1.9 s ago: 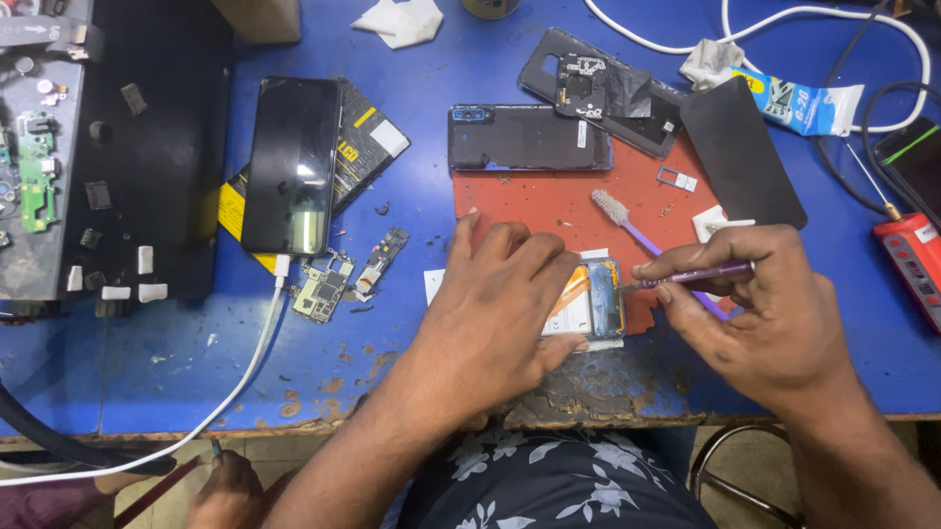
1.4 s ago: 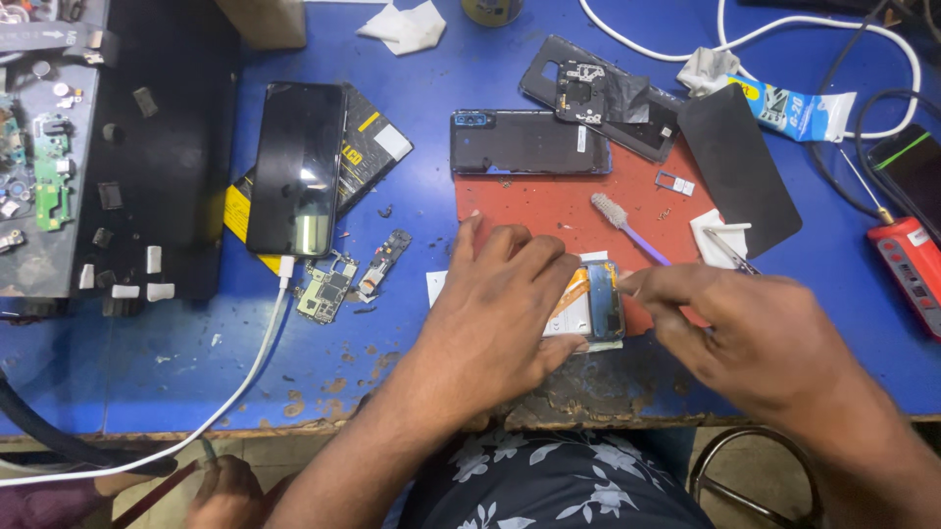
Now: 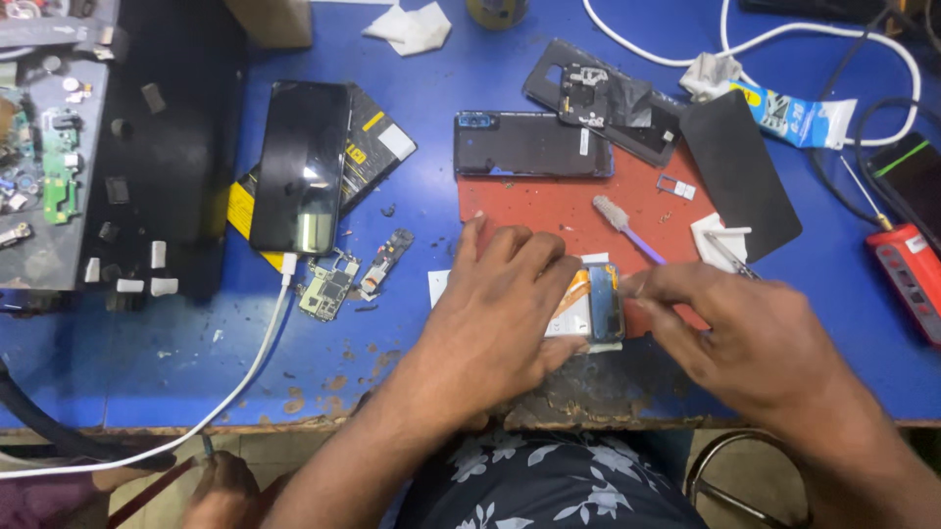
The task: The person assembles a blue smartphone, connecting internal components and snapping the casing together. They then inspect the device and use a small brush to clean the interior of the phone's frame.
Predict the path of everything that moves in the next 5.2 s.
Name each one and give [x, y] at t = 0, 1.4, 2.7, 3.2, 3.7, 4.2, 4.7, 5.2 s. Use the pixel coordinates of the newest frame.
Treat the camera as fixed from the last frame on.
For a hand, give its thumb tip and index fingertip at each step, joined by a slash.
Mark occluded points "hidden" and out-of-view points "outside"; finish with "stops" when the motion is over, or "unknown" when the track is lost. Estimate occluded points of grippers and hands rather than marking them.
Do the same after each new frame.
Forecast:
purple precision screwdriver: hidden [707, 276] [696, 304] [618, 276] [591, 268] [588, 268] [564, 268] [561, 268]
left hand: [574, 352]/[572, 265] [610, 324]/[603, 291] [526, 316]/[524, 309] [483, 337]/[476, 328] [500, 353]/[504, 338] [502, 354]/[505, 344] [496, 353]/[495, 341] [492, 346]/[488, 338]
right hand: [640, 309]/[651, 280] [687, 287]/[749, 252] [665, 315]/[739, 283] [601, 285]/[631, 259] [573, 276]/[600, 251] [567, 275]/[596, 250] [563, 276]/[591, 244] [564, 276]/[588, 245]

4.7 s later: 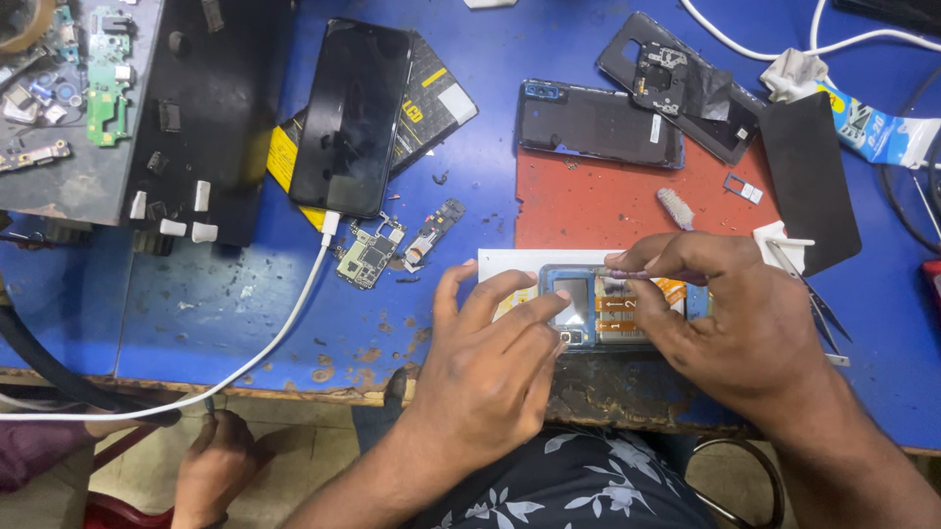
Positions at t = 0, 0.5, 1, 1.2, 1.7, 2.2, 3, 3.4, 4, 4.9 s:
purple precision screwdriver: [638, 275] [636, 274] [634, 268] [634, 268] [634, 265] [634, 263] [627, 269] [632, 258] [625, 264] [575, 263]
opened blue smartphone: [622, 309] [621, 309] [621, 308] [623, 309] [624, 310] [623, 311] [621, 309] [617, 310] [615, 311] [599, 312]
left hand: [549, 355]/[552, 342] [548, 347]/[547, 339] [539, 342]/[538, 334] [539, 343]/[537, 335] [544, 345]/[548, 320] [536, 345]/[543, 320] [539, 361]/[551, 326] [534, 362]/[551, 320] [534, 358]/[549, 320] [523, 344]/[533, 306]
right hand: [632, 282]/[678, 253] [634, 282]/[675, 254] [624, 288]/[639, 263] [620, 287]/[627, 254] [622, 286]/[621, 256] [621, 288]/[620, 249] [615, 283]/[612, 252] [610, 280]/[615, 253] [607, 282]/[610, 252] [582, 327]/[575, 273]

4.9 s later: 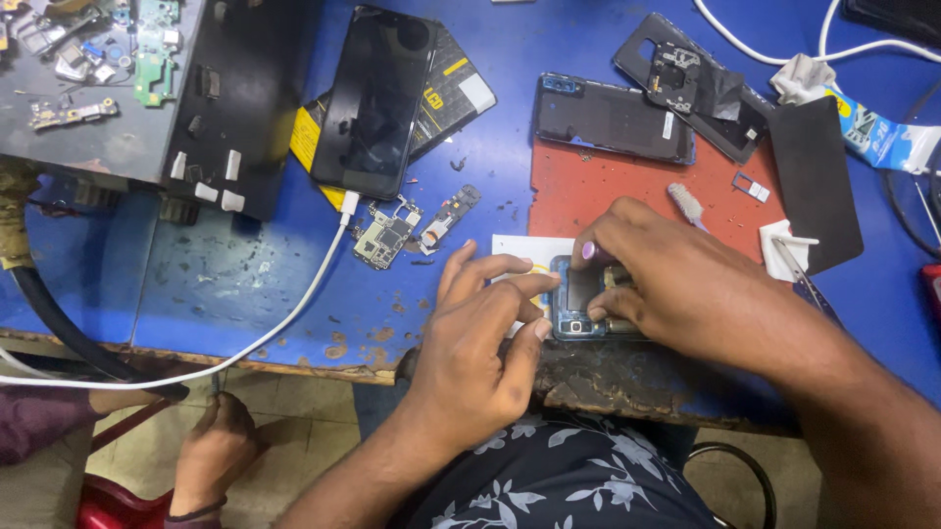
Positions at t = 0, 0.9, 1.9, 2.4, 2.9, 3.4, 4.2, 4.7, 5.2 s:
purple precision screwdriver: [587, 253] [602, 255] [743, 311] [683, 331] [680, 329] [690, 316] [668, 312] [627, 314] [625, 310]
opened blue smartphone: [612, 298] [609, 298] [635, 296] [636, 294] [636, 294] [636, 294] [628, 294] [626, 290] [625, 283]
left hand: [537, 327]/[548, 290] [562, 357]/[561, 345] [562, 323]/[564, 311] [568, 328]/[564, 318] [565, 329]/[563, 320] [565, 332]/[560, 326] [563, 333]/[558, 329] stops
right hand: [592, 314]/[586, 262] [618, 305]/[600, 254] [743, 321]/[765, 318] [657, 338]/[728, 310] [656, 339]/[722, 308] [683, 323]/[742, 298] [665, 323]/[692, 294] [635, 336]/[638, 303] [622, 329]/[629, 298]

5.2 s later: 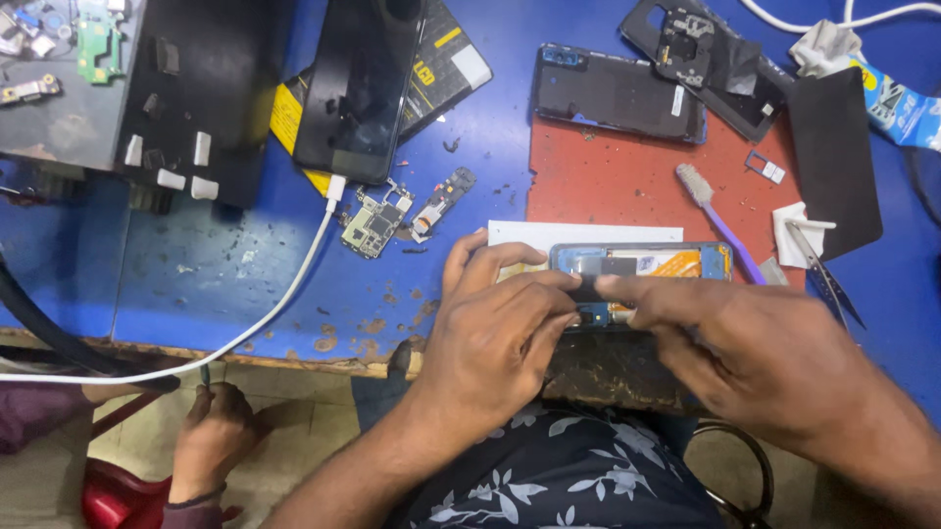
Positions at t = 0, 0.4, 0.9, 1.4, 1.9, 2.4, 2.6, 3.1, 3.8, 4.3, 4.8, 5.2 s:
purple precision screwdriver: [636, 301] [633, 298] hidden hidden hidden [688, 332] [684, 330] [670, 334] [695, 333] [662, 349] [653, 347] [646, 345]
left hand: [564, 322]/[566, 315] [568, 323]/[565, 316] [567, 317]/[569, 304] [560, 318]/[568, 307] [578, 327]/[564, 317] [570, 325]/[558, 317] [567, 327]/[559, 319] [565, 327]/[558, 318] [574, 329]/[555, 318] [576, 346]/[564, 332] stops
right hand: [632, 321]/[641, 288] [633, 331]/[637, 296] [630, 332]/[631, 294] [626, 336]/[637, 296] [626, 333]/[639, 292] [658, 341]/[743, 309] [649, 341]/[729, 310] [633, 342]/[694, 319] [665, 337]/[754, 309] [655, 362]/[695, 366] [633, 358]/[683, 338] [633, 368]/[660, 350]

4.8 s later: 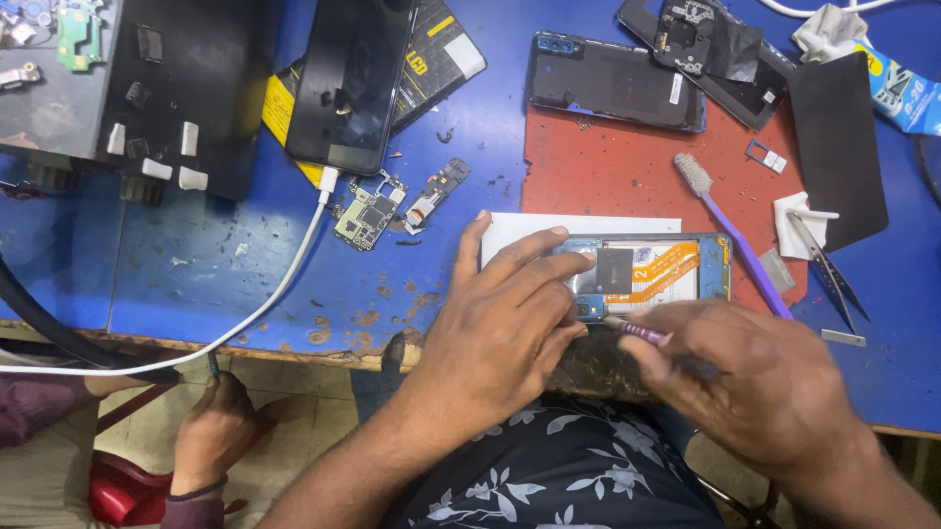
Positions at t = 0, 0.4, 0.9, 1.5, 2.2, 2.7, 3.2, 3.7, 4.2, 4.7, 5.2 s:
purple precision screwdriver: [651, 336] [644, 335] [635, 332] [623, 329] [711, 332] [677, 347] [658, 345] [687, 332] [632, 335] [610, 329] [586, 322]
left hand: [576, 335]/[564, 319] [574, 333]/[563, 320] [575, 334]/[566, 319] [572, 332]/[566, 315] [581, 337]/[564, 322] [573, 335]/[563, 319] [571, 333]/[566, 319] [564, 337]/[560, 235] stops
right hand: [632, 348]/[682, 326] [632, 358]/[658, 339] [631, 353]/[651, 330] [623, 352]/[642, 331] [682, 341]/[764, 310] [653, 360]/[708, 338] [630, 343]/[696, 334] [669, 337]/[738, 311] [614, 355]/[662, 358] [609, 359]/[625, 326] [578, 352]/[597, 324]

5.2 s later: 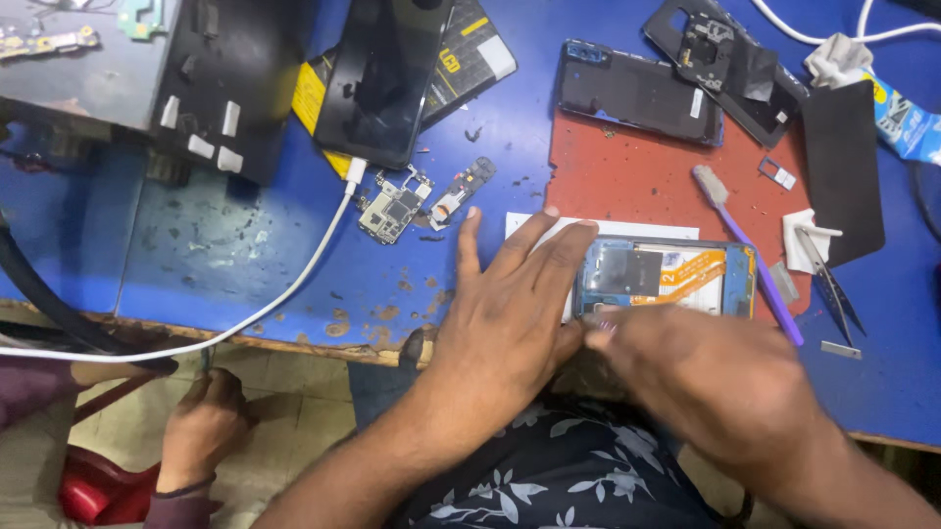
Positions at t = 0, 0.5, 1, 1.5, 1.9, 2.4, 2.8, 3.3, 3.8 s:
purple precision screwdriver: [606, 322] [609, 316] [763, 256] [918, 196] [877, 204] [897, 233] [708, 296] [684, 300] [672, 312]
left hand: [586, 328]/[583, 231] [584, 324]/[584, 232] [579, 328]/[584, 232] [587, 340]/[596, 240] [585, 341]/[602, 240] [591, 326]/[596, 248] [590, 333]/[579, 291] [574, 322]/[565, 310] [572, 317]/[565, 306]
right hand: [596, 351]/[617, 324] [607, 364]/[619, 331] [611, 358]/[625, 321] [868, 204]/[928, 170] [836, 203]/[910, 185] [851, 234]/[940, 216] [681, 301]/[758, 281] [658, 311]/[730, 279] [651, 324]/[719, 294]

